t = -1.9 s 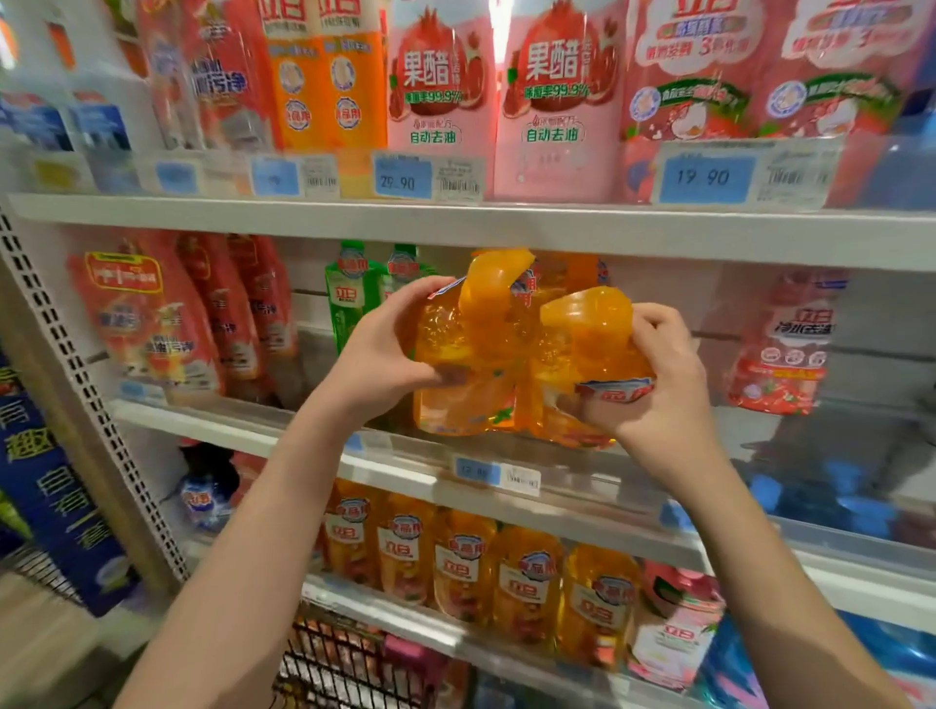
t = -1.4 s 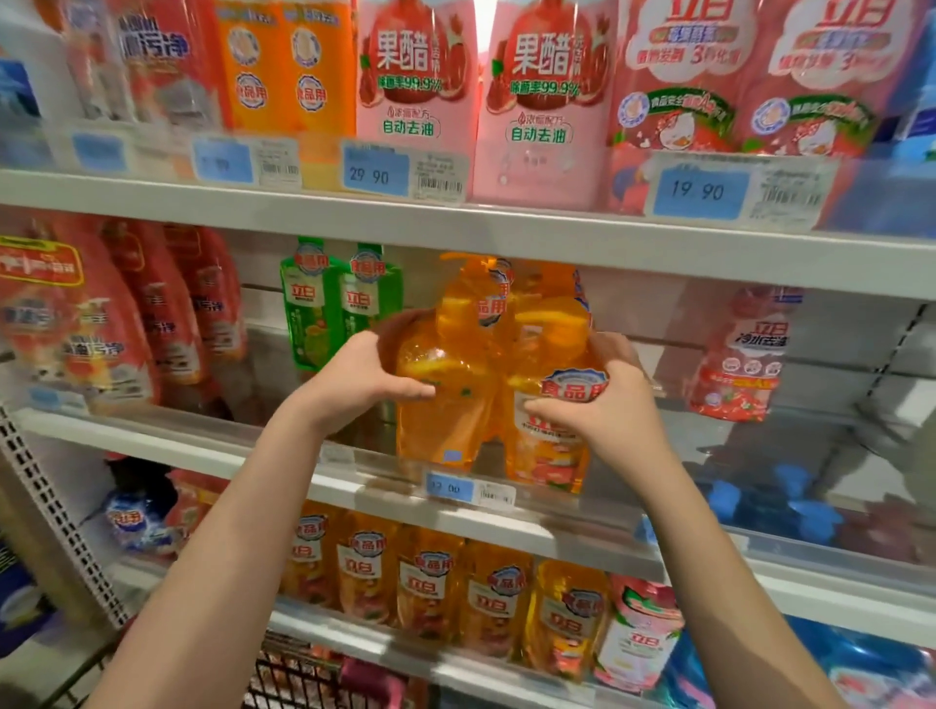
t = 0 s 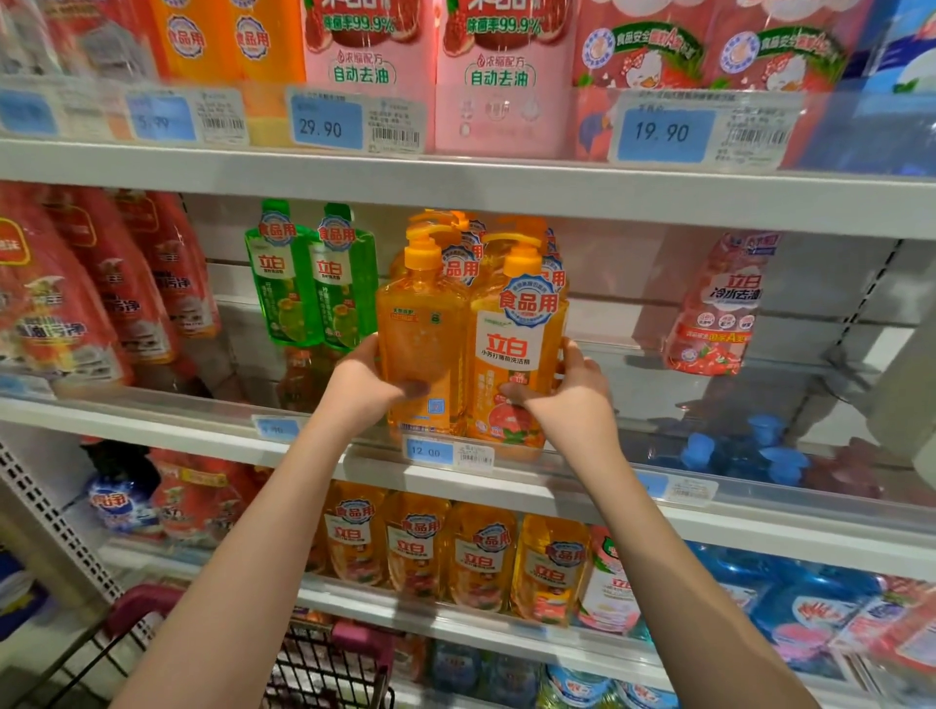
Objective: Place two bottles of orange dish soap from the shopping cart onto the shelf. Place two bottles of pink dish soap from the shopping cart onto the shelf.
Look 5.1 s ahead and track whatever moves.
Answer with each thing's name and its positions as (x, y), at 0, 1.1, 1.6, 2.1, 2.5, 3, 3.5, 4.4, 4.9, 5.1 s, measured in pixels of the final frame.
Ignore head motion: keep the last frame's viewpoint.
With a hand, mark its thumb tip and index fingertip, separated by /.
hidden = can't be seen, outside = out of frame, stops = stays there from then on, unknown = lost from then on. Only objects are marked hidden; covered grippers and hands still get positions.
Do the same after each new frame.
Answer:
pink dish soap pump bottle: hidden hidden outside outside outside outside outside outside outside (485, 626)
pink dish soap pump bottle: hidden outside outside outside outside outside outside outside (579, 548) (697, 533)
left hand: (429, 387)/(403, 341) (215, 604)/(214, 585) outside outside outside outside outside outside outside/(337, 648) (516, 660)/(468, 592)
right hand: (500, 381)/(548, 341) (277, 565)/(267, 568) outside outside outside outside outside outside (548, 669)/(572, 500) (673, 650)/(675, 458)

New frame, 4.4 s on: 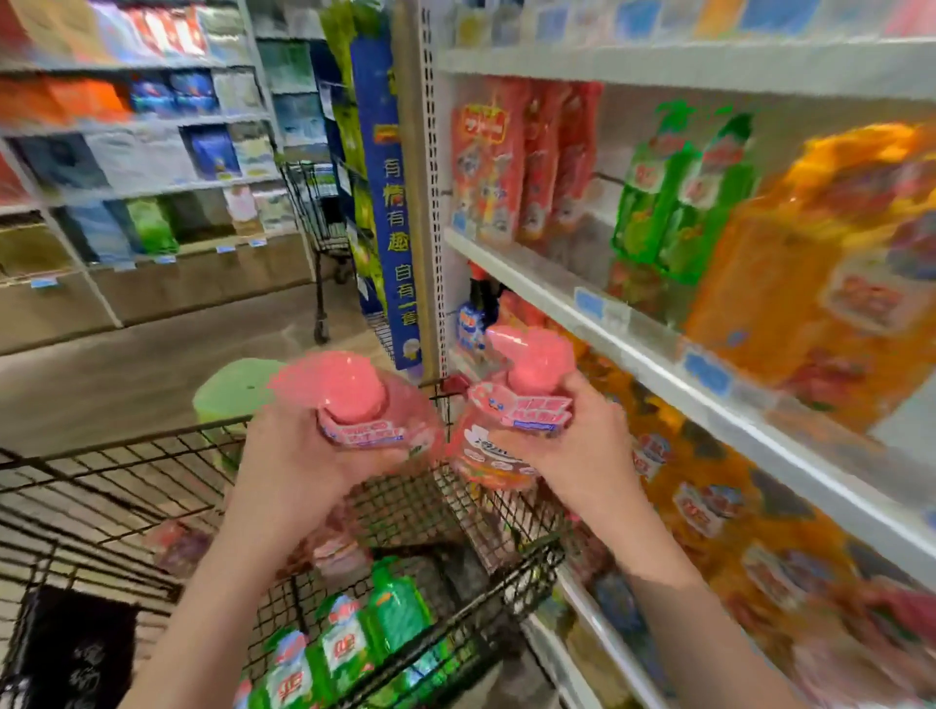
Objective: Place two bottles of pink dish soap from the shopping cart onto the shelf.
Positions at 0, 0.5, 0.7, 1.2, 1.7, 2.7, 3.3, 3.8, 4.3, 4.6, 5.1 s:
pink dish soap pump bottle: (373, 417) (619, 364) (717, 350) outside outside outside outside outside outside outside outside
pink dish soap pump bottle: (509, 417) (849, 427) outside hidden outside outside outside outside outside outside outside
left hand: (413, 464)/(384, 414) (629, 450)/(604, 347) (713, 440)/(706, 355) outside outside outside outside outside outside outside outside
right hand: (490, 445)/(515, 387) (735, 469)/(849, 357) (877, 484)/outside unknown

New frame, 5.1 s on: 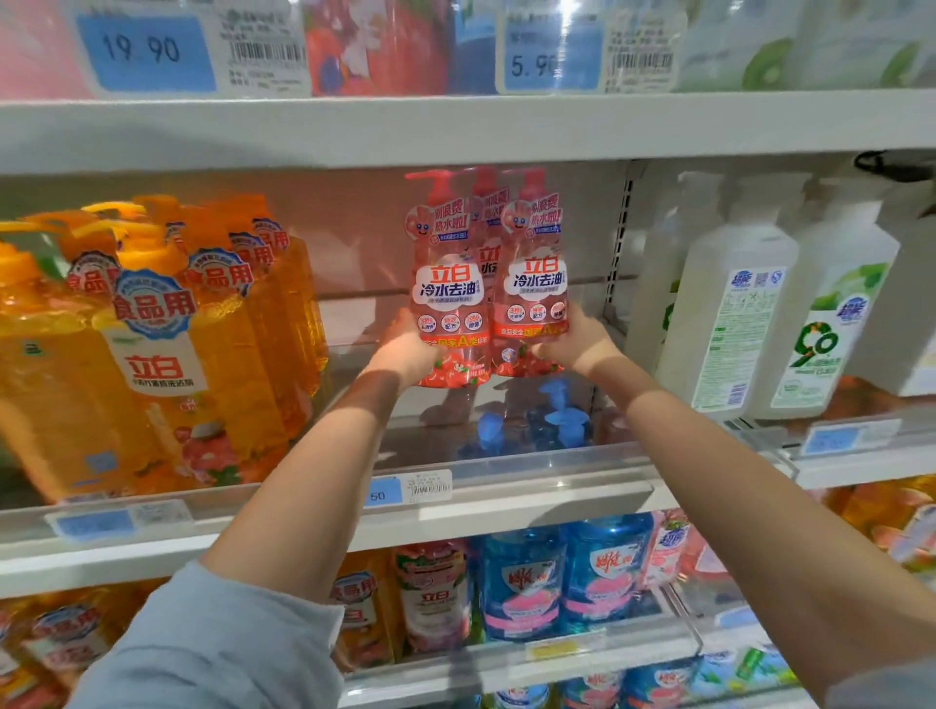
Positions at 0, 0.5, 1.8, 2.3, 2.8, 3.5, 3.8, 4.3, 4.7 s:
left hand: (447, 345)/(423, 319) (399, 374)/(390, 360) unknown
right hand: (530, 351)/(554, 312) (483, 362)/(487, 357) unknown

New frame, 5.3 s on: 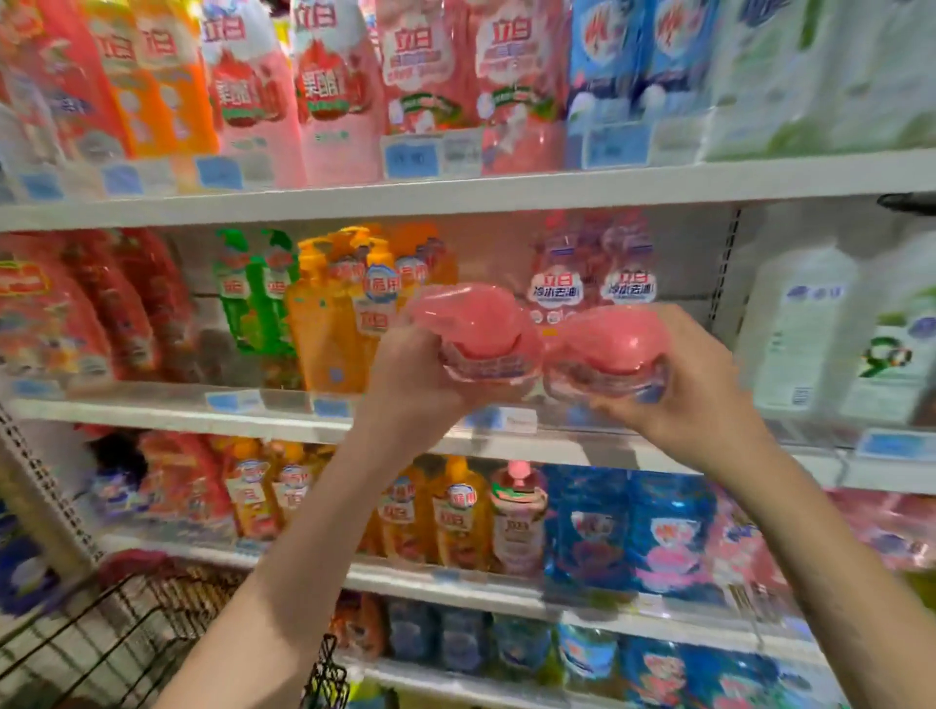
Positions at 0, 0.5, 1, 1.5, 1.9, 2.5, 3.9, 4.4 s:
pink dish soap pump bottle: (483, 344) (556, 313) (552, 309) (555, 313) (560, 310) (560, 303) (536, 312) (536, 312)
pink dish soap pump bottle: (603, 358) (648, 316) (641, 307) (642, 308) (639, 304) (634, 297) (571, 322) (571, 322)
left hand: (533, 392)/(492, 327) (578, 339)/(560, 296) (569, 312)/(556, 278) (562, 345)/(533, 308) (563, 350)/(529, 319) (564, 343)/(529, 317) (304, 512)/(310, 510) outside
right hand: (582, 398)/(598, 319) (629, 360)/(643, 298) (633, 299)/(648, 268) (623, 368)/(666, 342) (625, 368)/(665, 347) (620, 357)/(660, 334) (371, 460)/(367, 466) outside

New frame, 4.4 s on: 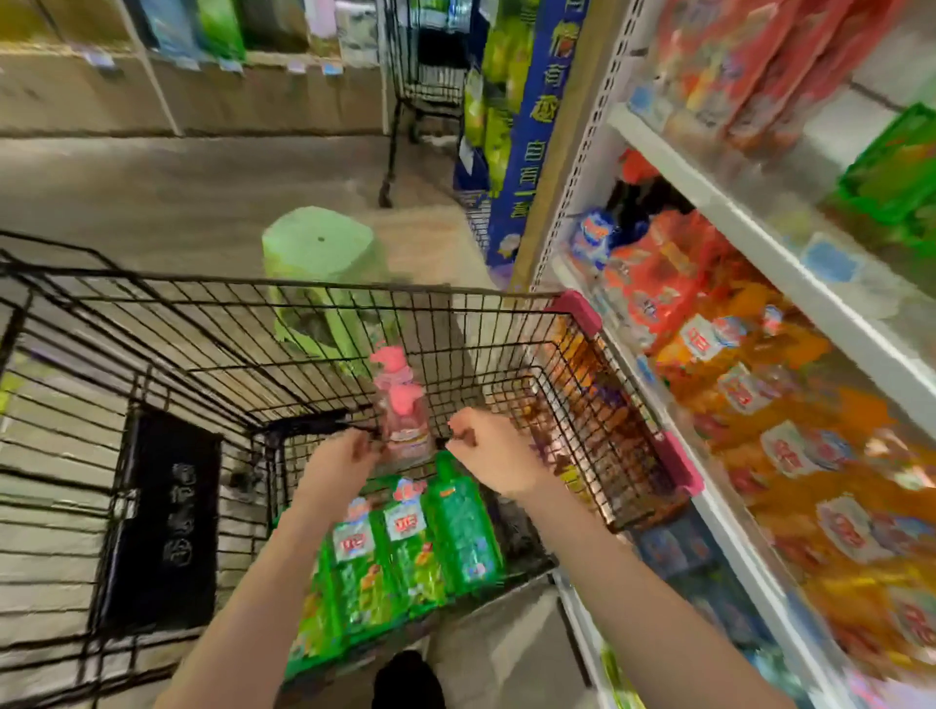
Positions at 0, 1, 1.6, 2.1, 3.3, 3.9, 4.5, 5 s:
pink dish soap pump bottle: (408, 425) (397, 426) (332, 441) (328, 443) (477, 425) (935, 621) hidden hidden
pink dish soap pump bottle: (392, 374) (392, 374) (394, 385) (387, 388) (659, 421) hidden hidden hidden
left hand: (373, 457)/(368, 453) (408, 440)/(386, 415) (340, 456)/(316, 435) (342, 453)/(324, 439) (481, 465)/(470, 407) unknown
right hand: (451, 443)/(454, 434) (422, 434)/(405, 413) (391, 410)/(411, 379) (380, 411)/(398, 390) (599, 461)/(652, 412) outside unknown

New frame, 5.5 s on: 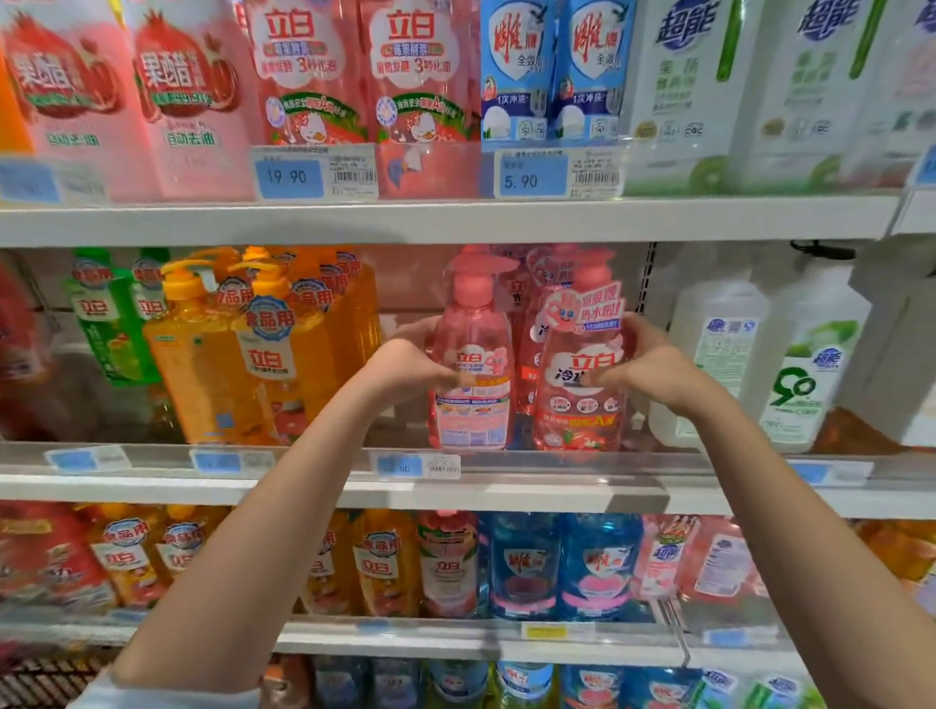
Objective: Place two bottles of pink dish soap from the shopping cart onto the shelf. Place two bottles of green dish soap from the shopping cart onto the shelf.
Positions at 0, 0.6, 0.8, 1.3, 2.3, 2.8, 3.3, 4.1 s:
pink dish soap pump bottle: (472, 363) (471, 360) (472, 359) (474, 358) (461, 387) hidden hidden hidden
pink dish soap pump bottle: (582, 363) (569, 359) (567, 358) (566, 355) (522, 438) hidden hidden hidden
left hand: (469, 384)/(465, 337) (476, 378)/(461, 347) (472, 379)/(462, 351) (472, 381)/(457, 360) outside outside outside outside
right hand: (581, 390)/(592, 333) (559, 408)/(589, 363) (561, 406)/(590, 363) (563, 403)/(593, 375) (215, 653)/(210, 649) outside outside outside

